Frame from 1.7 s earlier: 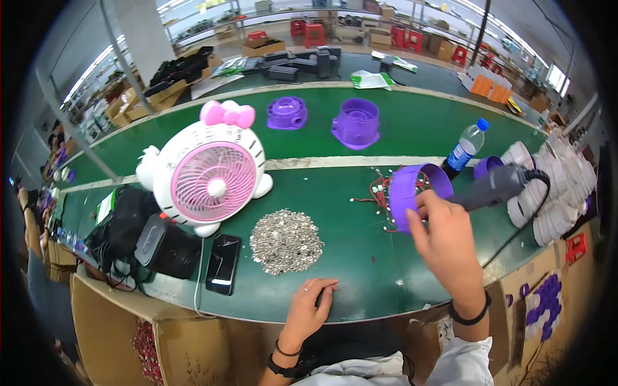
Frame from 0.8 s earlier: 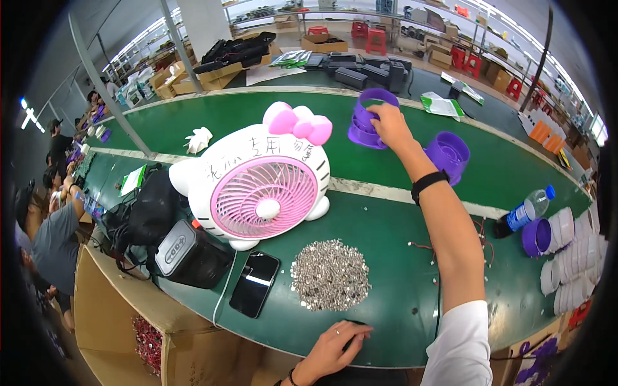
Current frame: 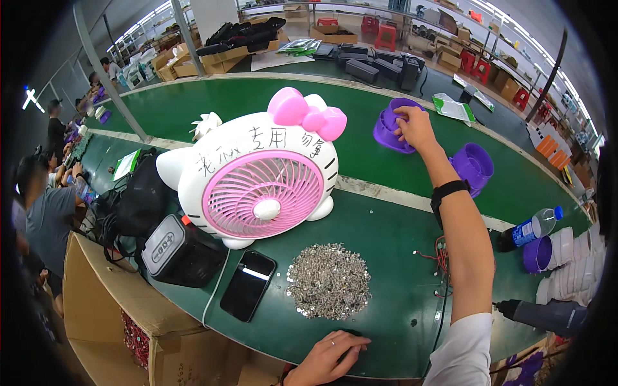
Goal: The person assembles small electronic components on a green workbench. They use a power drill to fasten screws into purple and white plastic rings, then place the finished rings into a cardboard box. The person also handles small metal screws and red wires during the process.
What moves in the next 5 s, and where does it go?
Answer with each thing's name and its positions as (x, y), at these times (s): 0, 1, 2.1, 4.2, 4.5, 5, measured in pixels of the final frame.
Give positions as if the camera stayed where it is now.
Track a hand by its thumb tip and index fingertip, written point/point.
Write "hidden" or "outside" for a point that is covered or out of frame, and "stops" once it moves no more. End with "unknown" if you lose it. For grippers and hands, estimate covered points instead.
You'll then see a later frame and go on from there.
purple plastic ring: (403, 116) (424, 125) (446, 129) (487, 150) (504, 172) (504, 172)
white plastic ring: hidden hidden (342, 148) (342, 148) (387, 160) (417, 330)
red wire with connector: hidden hidden hidden (376, 152) (379, 152) (412, 317)
left hand: (359, 348)/(366, 343) (360, 348)/(369, 342) (359, 348)/(368, 342) (356, 345)/(367, 339) (356, 342)/(365, 336) (377, 360)/(388, 337)
right hand: (400, 120)/(395, 112) (437, 133)/(431, 125) (464, 139)/(457, 133) (458, 151)/(459, 136) (390, 182)/(387, 168) (391, 344)/(398, 336)

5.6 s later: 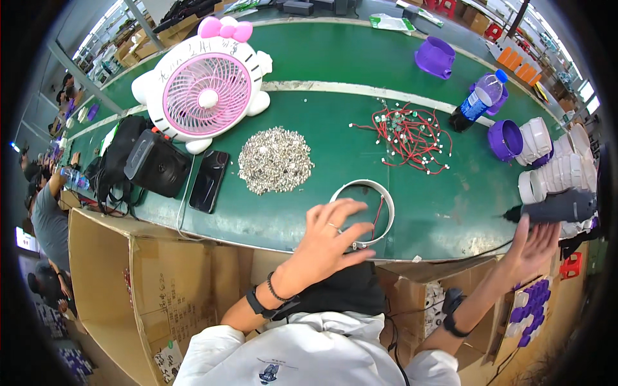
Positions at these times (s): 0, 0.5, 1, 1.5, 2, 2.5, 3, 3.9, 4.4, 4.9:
white plastic ring: (362, 212) (369, 202) (368, 202) (369, 203) (370, 203) (371, 202) (365, 203) (363, 203) (368, 203) (368, 203)
dark gray electric screwdriver: (554, 208) (496, 215) (445, 218) (444, 223) (439, 241) (431, 237) (418, 223) (403, 226) (461, 235) (492, 242)
red wire with connector: (377, 216) (385, 208) (384, 206) (383, 207) (383, 205) (382, 205) (374, 211) (376, 209) (381, 210) (381, 210)
left hand: (366, 254)/(368, 231) (376, 242)/(378, 231) (377, 243)/(380, 233) (378, 244)/(380, 234) (380, 244)/(381, 234) (380, 244)/(381, 236) (356, 233)/(356, 214) (369, 242)/(370, 228) (359, 241)/(360, 227) (312, 205)/(307, 188)
right hand: (529, 217)/(554, 218) (480, 205)/(497, 183) (439, 211)/(430, 198) (453, 214)/(436, 204) (437, 266)/(432, 227) (435, 260)/(429, 216) (437, 226)/(422, 199) (417, 233)/(414, 204) (507, 234)/(474, 199) (505, 228)/(495, 211)

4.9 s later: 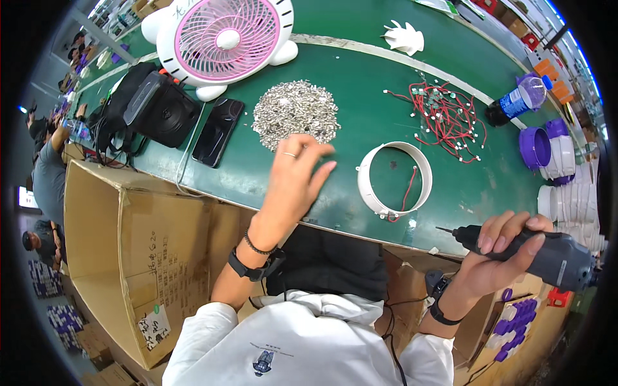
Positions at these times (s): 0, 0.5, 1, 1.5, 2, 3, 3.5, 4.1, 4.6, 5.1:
white plastic ring: (395, 179) (399, 179) (391, 172) (443, 229) (470, 319) (521, 190) stops
dark gray electric screwdriver: (529, 253) (547, 253) (559, 264) (587, 229) stops
red wire with connector: (408, 190) (414, 193) (456, 114) hidden hidden hidden hidden hidden hidden hidden
white plastic fan blade: (404, 39) (404, 39) (404, 39) (404, 39) (404, 39) (425, 44) (451, 307) hidden hidden hidden
left hand: (331, 171)/(329, 152) (373, 221)/(389, 214) (463, 121)/(458, 105) (393, 264)/(412, 257) (464, 151)/(462, 141) (438, 60)/(433, 41) (421, 362)/(469, 346) (365, 262)/(368, 261) (272, 173)/(274, 160) (258, 154)/(259, 147)
right hand: (539, 241)/(531, 219) (529, 224)/(539, 219) (540, 235)/(549, 226) (440, 259)/(479, 237) (449, 350)/(463, 307) (484, 303)/(489, 301) (489, 380)/(493, 377) (482, 356)/(483, 355) (398, 237)/(402, 225) (424, 191)/(424, 176)

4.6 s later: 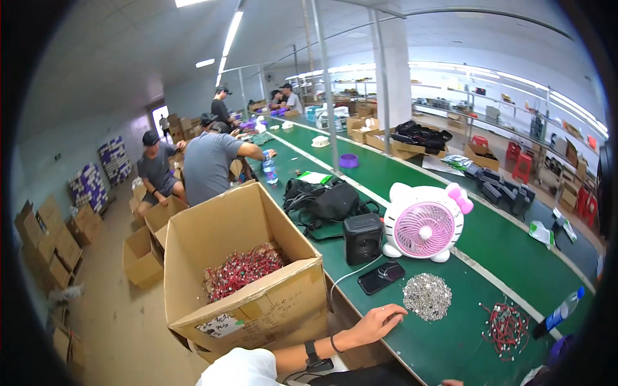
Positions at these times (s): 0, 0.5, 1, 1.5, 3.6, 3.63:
left hand: (400, 317)/(405, 311) (398, 303)/(400, 299) (397, 305)/(395, 303) (395, 306)/(396, 306) stops
right hand: outside/(445, 383) (468, 372)/(474, 364) (472, 365)/(471, 363) (467, 366)/(468, 365) (449, 370)/(457, 364) (444, 378)/(451, 371)

